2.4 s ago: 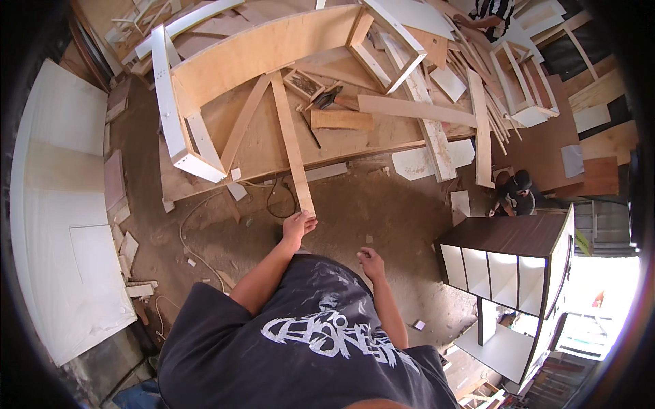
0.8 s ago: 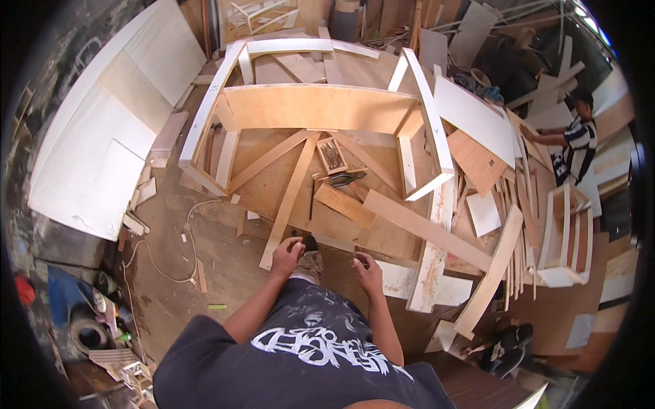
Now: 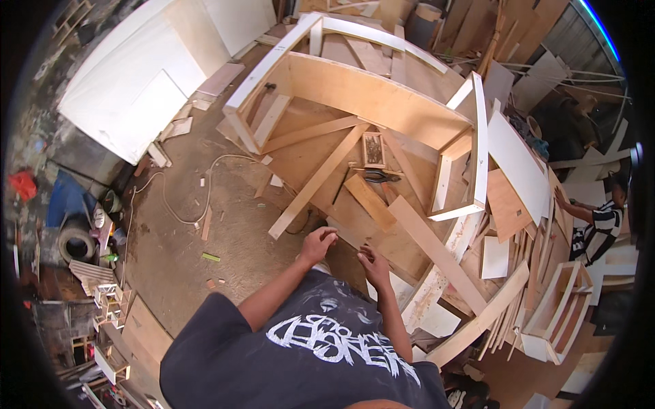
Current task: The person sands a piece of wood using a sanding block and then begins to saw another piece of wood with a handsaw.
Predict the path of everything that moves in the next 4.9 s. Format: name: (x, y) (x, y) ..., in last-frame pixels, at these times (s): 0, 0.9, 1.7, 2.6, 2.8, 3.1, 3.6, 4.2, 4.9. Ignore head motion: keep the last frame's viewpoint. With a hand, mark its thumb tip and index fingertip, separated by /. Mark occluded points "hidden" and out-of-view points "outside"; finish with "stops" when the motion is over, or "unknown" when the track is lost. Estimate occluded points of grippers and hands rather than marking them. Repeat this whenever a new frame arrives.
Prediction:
left hand: (333, 234)/(335, 231) (219, 262)/(224, 256) (178, 217)/(183, 214) (195, 153)/(201, 156) (196, 162)/(201, 166) (209, 172)/(215, 176) (237, 236)/(245, 239) (340, 299)/(344, 301) (398, 325)/(400, 324)
right hand: (357, 253)/(360, 247) (259, 259)/(263, 251) (202, 190)/(207, 186) (213, 174)/(222, 176) (203, 190)/(212, 192) (213, 216)/(222, 217) (240, 270)/(250, 270) (321, 332)/(331, 330) (412, 357)/(417, 353)

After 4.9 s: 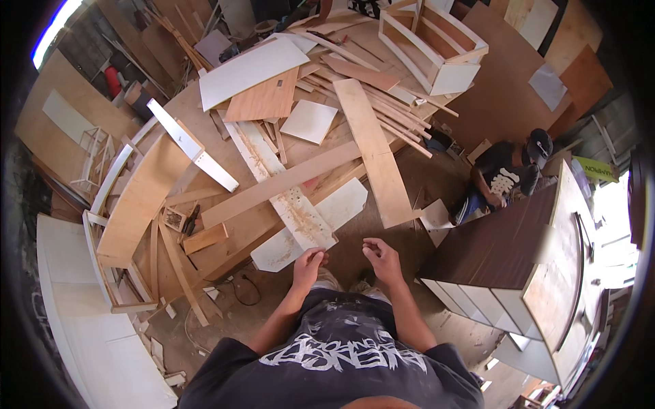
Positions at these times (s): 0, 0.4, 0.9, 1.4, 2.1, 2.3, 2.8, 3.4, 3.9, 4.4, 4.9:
wooden sanding block with sandpaper: (205, 238) (205, 238) (205, 238) (205, 238) (205, 238) (205, 238) (205, 238) (205, 238) (205, 238) (207, 243) (166, 296)
left hand: (321, 253)/(325, 249) (325, 223)/(328, 220) (333, 193)/(331, 191) (334, 198)/(332, 197) (315, 258)/(314, 255) (301, 269)/(300, 265) (256, 312)/(256, 307) (209, 305)/(211, 301) (193, 293)/(196, 290) (190, 333)/(192, 329) (186, 323)/(187, 318)
right hand: (365, 248)/(366, 240) (367, 210)/(367, 205) (361, 177)/(359, 161) (346, 160)/(336, 147) (339, 219)/(331, 208) (322, 228)/(314, 216) (277, 275)/(268, 265) (207, 270)/(203, 261) (199, 263)/(196, 252) (217, 247)/(207, 231) (185, 294)/(180, 268)

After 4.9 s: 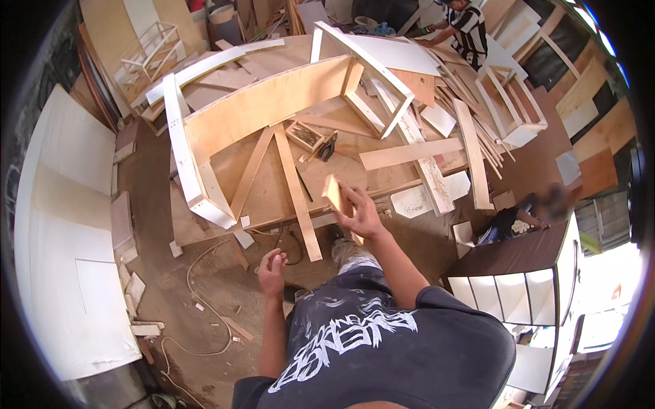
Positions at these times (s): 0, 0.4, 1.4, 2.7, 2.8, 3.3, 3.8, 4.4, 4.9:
wooden sanding block with sandpaper: (339, 202) (404, 196) (466, 172) (537, 154) (527, 157) (501, 159) (467, 156) (454, 162) (434, 157)
long flat plywood plank: (413, 152) (413, 152) (421, 127) (504, 158) (503, 164) (484, 180) (462, 181) (436, 184) (415, 179)
left hand: (277, 256)/(278, 250) (318, 245)/(319, 240) (378, 129)/(374, 124) (509, 177)/(514, 168) (506, 185)/(507, 177) (482, 208)/(475, 203) (453, 230)/(443, 227) (432, 228)/(426, 218) (401, 224)/(396, 213)
right hand: (337, 212)/(342, 181) (402, 189)/(390, 182) (469, 164)/(460, 162) (508, 167)/(505, 149) (498, 170)/(496, 154) (472, 173)/(471, 156) (442, 167)/(439, 154) (438, 173)/(436, 162) (421, 168)/(420, 157)

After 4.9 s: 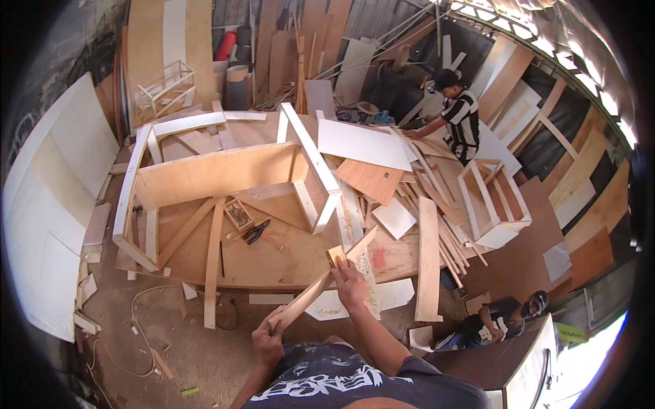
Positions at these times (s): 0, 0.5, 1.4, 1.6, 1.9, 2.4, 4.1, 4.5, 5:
wooden sanding block with sandpaper: (340, 263) (342, 269) (345, 264) (312, 283) (341, 263) (350, 264) (360, 254) (374, 252) (382, 250)
long flat plywood plank: (324, 281) (321, 287) (325, 285) (321, 285) (317, 285) (317, 275) (335, 282) (371, 274) (398, 273)
left hand: (283, 323)/(281, 310) (285, 322)/(288, 310) (284, 326)/(282, 312) (282, 317)/(282, 307) (284, 320)/(283, 306) (291, 299)/(291, 288) (309, 316)/(307, 303) (337, 318)/(336, 309) (375, 321)/(370, 313)
right hand: (333, 271)/(337, 259) (332, 268)/(333, 259) (337, 271)/(337, 257) (309, 298)/(303, 283) (340, 276)/(336, 266) (338, 274)/(344, 254) (358, 261)/(359, 247) (371, 264)/(374, 247) (382, 261)/(380, 247)

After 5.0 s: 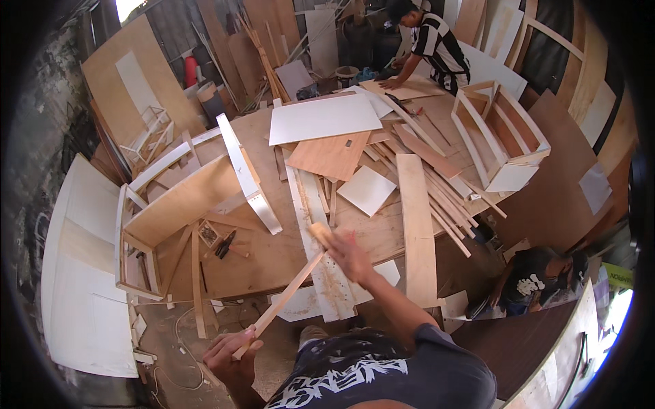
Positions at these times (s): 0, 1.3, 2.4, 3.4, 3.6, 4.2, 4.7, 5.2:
wooden sanding block with sandpaper: (327, 241) (315, 247) (299, 263) (311, 303) (303, 320) (314, 307) (408, 262) (441, 211)
long flat plywood plank: (295, 284) (287, 289) (279, 285) (231, 304) (233, 297) (269, 303) (385, 273) (427, 237)
left hand: (260, 340)/(247, 334) (231, 359)/(220, 353) (274, 315)/(256, 303) (224, 305)/(226, 302) (234, 302)/(228, 299) (298, 330)/(279, 285) (425, 273)/(427, 238) (445, 238)/(446, 209)
right hand: (328, 254)/(325, 237) (322, 257)/(312, 242) (314, 284)/(303, 256) (310, 297)/(320, 276) (306, 314)/(313, 291) (332, 306)/(329, 272) (410, 309)/(408, 277) (448, 256)/(444, 225)

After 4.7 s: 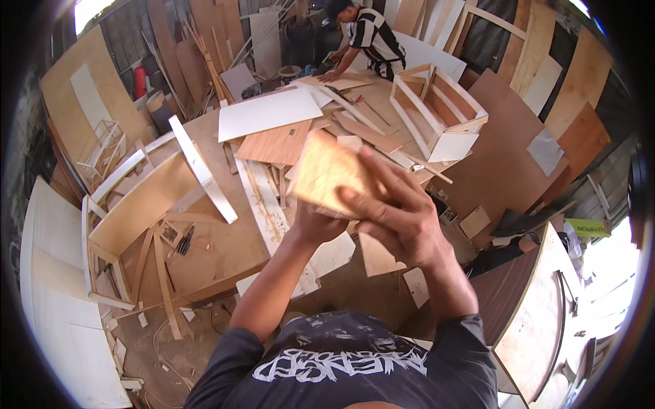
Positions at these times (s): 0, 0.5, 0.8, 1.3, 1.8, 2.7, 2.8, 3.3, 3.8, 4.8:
wooden sanding block with sandpaper: (343, 184) (364, 142) (348, 167) (349, 138) (305, 121) (295, 262) (289, 256) (288, 260) (309, 234) (340, 135)
long flat plywood plank: (330, 212) (363, 179) (358, 182) (350, 186) (292, 190) (208, 259) (208, 266) (235, 283) (249, 283) (313, 160)
left hand: (366, 206)/(360, 175) (380, 179)/(375, 152) (380, 181)/(367, 146) (369, 183)/(358, 153) (293, 187)/(298, 158) (129, 301)/(129, 291) (133, 312)/(132, 300) (144, 331)/(146, 320) (169, 340)/(173, 329) (318, 207)/(291, 148)
right hand: (357, 232)/(344, 194) (381, 183)/(367, 150) (372, 200)/(353, 170) (368, 191)/(349, 158) (324, 158)/(315, 121) (297, 251)/(287, 249) (293, 248)/(282, 243) (293, 249)/(284, 242) (309, 228)/(301, 222) (314, 175)/(312, 141)

